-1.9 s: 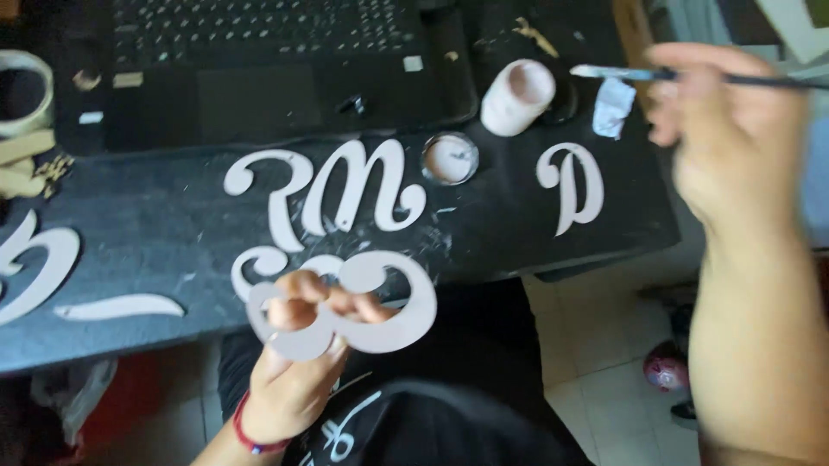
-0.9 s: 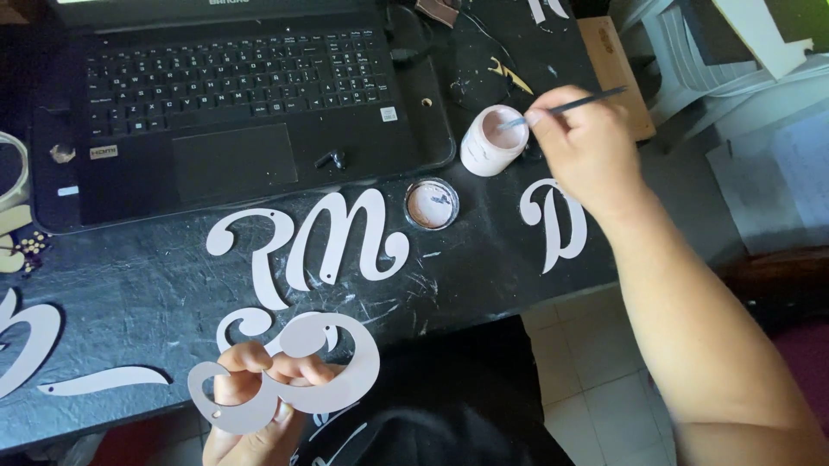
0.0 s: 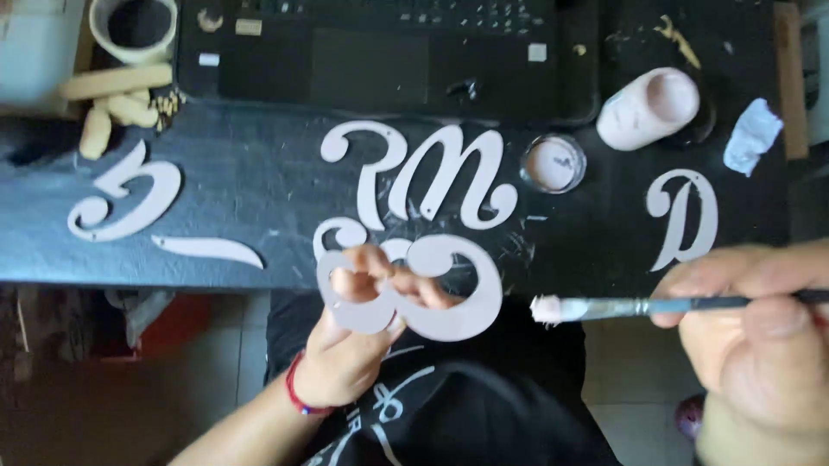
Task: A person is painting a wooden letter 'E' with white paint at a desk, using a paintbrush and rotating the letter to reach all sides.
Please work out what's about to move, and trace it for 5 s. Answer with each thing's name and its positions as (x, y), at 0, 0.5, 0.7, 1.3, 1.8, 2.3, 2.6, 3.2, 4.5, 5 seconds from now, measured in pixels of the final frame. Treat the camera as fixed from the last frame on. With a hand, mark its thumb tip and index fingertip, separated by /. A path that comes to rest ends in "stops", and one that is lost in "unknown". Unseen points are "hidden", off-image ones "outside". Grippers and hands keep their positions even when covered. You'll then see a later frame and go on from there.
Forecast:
wooden letter E: (395, 299) (399, 315) (391, 317) (380, 322) (379, 323) (378, 329) (380, 328) (382, 335) stops
paintbrush: (706, 304) (642, 337) (641, 341) (626, 343) (610, 367) (614, 353) (608, 377) (610, 385) (605, 401) (631, 351)
left hand: (400, 315)/(385, 280) (401, 331)/(387, 298) (396, 333)/(381, 300) (383, 339)/(372, 308) (385, 340)/(369, 306) (382, 347)/(367, 312) (387, 347)/(372, 314) (387, 351)/(372, 319) (392, 352)/(376, 320) (391, 352)/(374, 313)
right hand: (771, 302)/(753, 280) (636, 340)/(648, 317) (657, 354)/(663, 338) (637, 358)/(645, 338) (632, 378)/(641, 356) (618, 358)/(632, 340) (625, 376)/(636, 369) (599, 369)/(611, 363) (590, 394)/(607, 373) (624, 354)/(641, 335)

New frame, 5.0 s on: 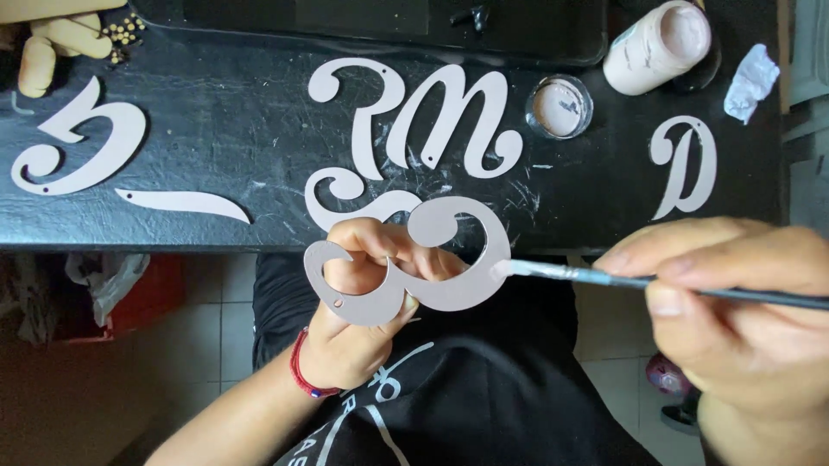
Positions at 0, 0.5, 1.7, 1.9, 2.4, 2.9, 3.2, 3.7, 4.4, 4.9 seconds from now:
wooden letter E: (400, 280) (399, 278) (400, 301) (399, 299) (402, 302) (400, 302) (394, 305) (382, 308) (385, 311) (382, 304)
paintbrush: (667, 285) (679, 266) (662, 245) (666, 236) (661, 237) (650, 365) (641, 320) (591, 369) (638, 378) (554, 361)
left hand: (410, 298)/(387, 258) (408, 296)/(388, 257) (403, 322)/(392, 275) (403, 321)/(393, 277) (402, 325)/(399, 276) (401, 325)/(397, 277) (394, 325)/(392, 281) (379, 335)/(383, 284) stops
right hand: (659, 288)/(678, 266) (688, 283)/(706, 261) (677, 252)/(692, 228) (695, 237)/(712, 213) (683, 233)/(692, 204) (649, 379)/(664, 358) (639, 334)/(656, 321) (666, 412)/(664, 397) (727, 449)/(655, 352) (584, 431)/(553, 386)

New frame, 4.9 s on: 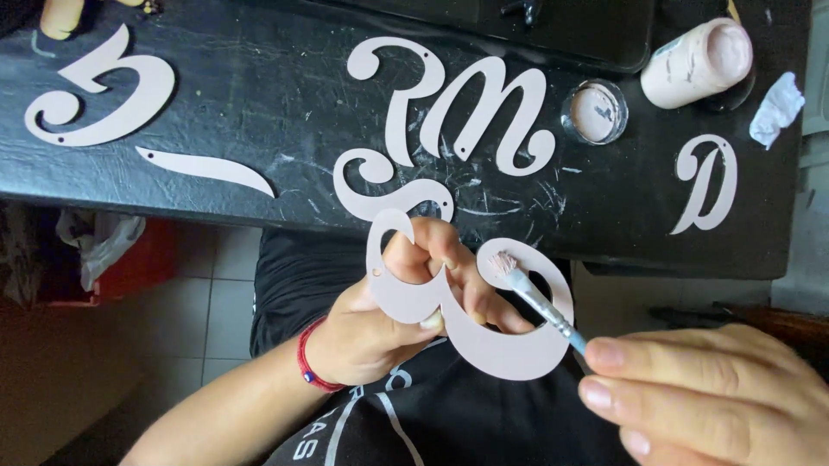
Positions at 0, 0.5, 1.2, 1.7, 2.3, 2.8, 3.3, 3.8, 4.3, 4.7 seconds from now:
wooden letter E: (443, 291) (445, 296) (463, 308) (463, 310) (468, 300) (466, 292) (459, 279) stops
paintbrush: (598, 365) (689, 346) (709, 333) (696, 361) (737, 324) (721, 347) (671, 434) (677, 439) (653, 425) (644, 444)
left hand: (443, 321)/(449, 272) (441, 325)/(452, 271) (460, 338)/(466, 286) (458, 337)/(466, 285) (460, 331)/(475, 278) (457, 320)/(473, 268) (453, 306)/(465, 255) (452, 304)/(461, 253) stops
right hand: (624, 438)/(600, 390) (799, 450)/(752, 410) (761, 350)/(790, 350) (748, 400)/(776, 395) (823, 344)/(807, 332) (798, 385)/(766, 338) outside/(674, 436) outside/(677, 427) outside/(633, 437) outside/(652, 435)

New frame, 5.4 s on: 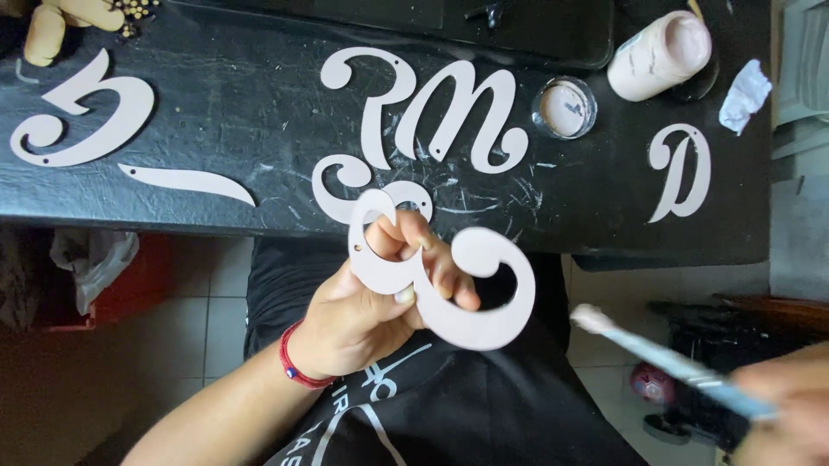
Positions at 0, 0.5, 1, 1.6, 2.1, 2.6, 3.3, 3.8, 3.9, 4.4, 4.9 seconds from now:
wooden letter E: (418, 272) (435, 286) (430, 272) (473, 229) (502, 240) (488, 256) (479, 260) (470, 266) (469, 263) (469, 271) (472, 276)
paintbrush: outside outside (794, 18) outside (739, 185) (727, 200) (771, 238) (759, 220) (759, 280) (757, 258) (746, 261)
left hand: (409, 296)/(423, 247) (428, 301)/(445, 264) (429, 292)/(432, 254) (464, 243)/(470, 207) (489, 253)/(511, 215) (476, 269)/(503, 231) (465, 274)/(498, 237) (456, 280)/(495, 240) (454, 279)/(493, 239) (452, 286)/(498, 251) (455, 294)/(500, 260)

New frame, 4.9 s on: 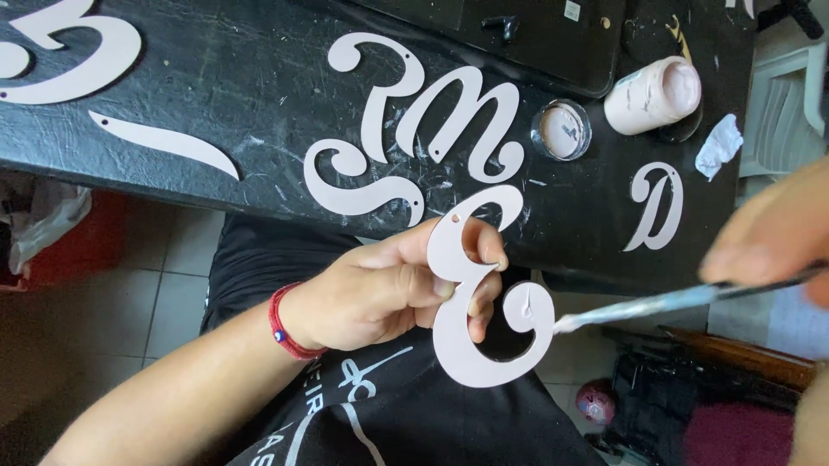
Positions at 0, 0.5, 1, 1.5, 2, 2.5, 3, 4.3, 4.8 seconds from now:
paintbrush: (725, 291) (704, 283) (688, 271) (692, 248) (681, 237) (675, 264) (689, 238) (696, 239) (692, 225)
left hand: (452, 291)/(499, 263) (458, 291)/(508, 264) (459, 287)/(507, 258) (458, 284)/(507, 255) (463, 280)/(508, 253) (460, 274)/(504, 245) (461, 277)/(507, 247) (456, 275)/(499, 246) (453, 274)/(500, 248)
right hand: (741, 291)/(699, 263) (743, 275)/(713, 254) (724, 260)/(730, 220) (723, 231)/(723, 200) (729, 217)/(733, 195) (711, 239)/(725, 218) (717, 215)/(731, 195) (738, 230)/(732, 209) (741, 206)/(733, 193)

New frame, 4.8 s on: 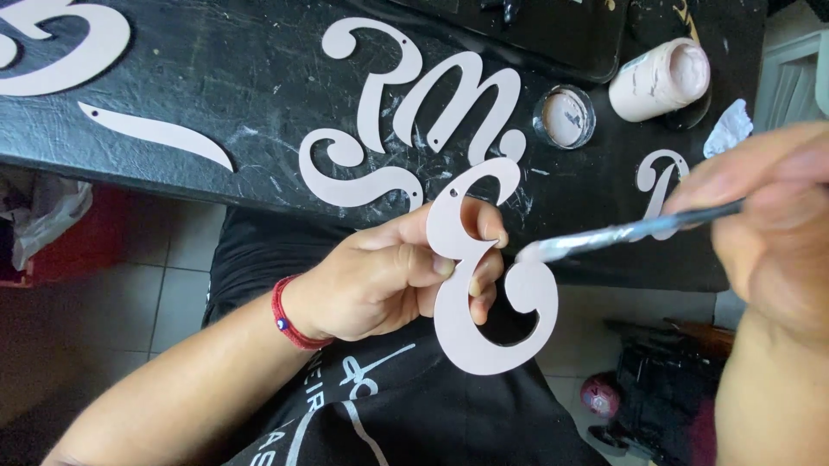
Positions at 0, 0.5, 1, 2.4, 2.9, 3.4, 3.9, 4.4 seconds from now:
wooden letter E: (468, 254) (463, 252) (461, 254) (474, 247) (470, 237) (465, 239) (468, 249) (463, 252)
paintbrush: (700, 215) (708, 232) (740, 270) (695, 365) (690, 366) (690, 409) (700, 404) (711, 395)
left hand: (452, 268)/(500, 241) (449, 266)/(492, 234) (447, 269)/(490, 236) (460, 262)/(495, 226) (454, 252)/(494, 215) (454, 256)/(491, 218) (453, 264)/(493, 228) (448, 266)/(492, 230)
right hand: (751, 194)/(743, 181) (760, 263)/(725, 206) (809, 284)/(767, 252) outside/(784, 406) (796, 463)/(751, 384) (749, 465)/(777, 430) (811, 461)/(779, 404) outside/(772, 392)

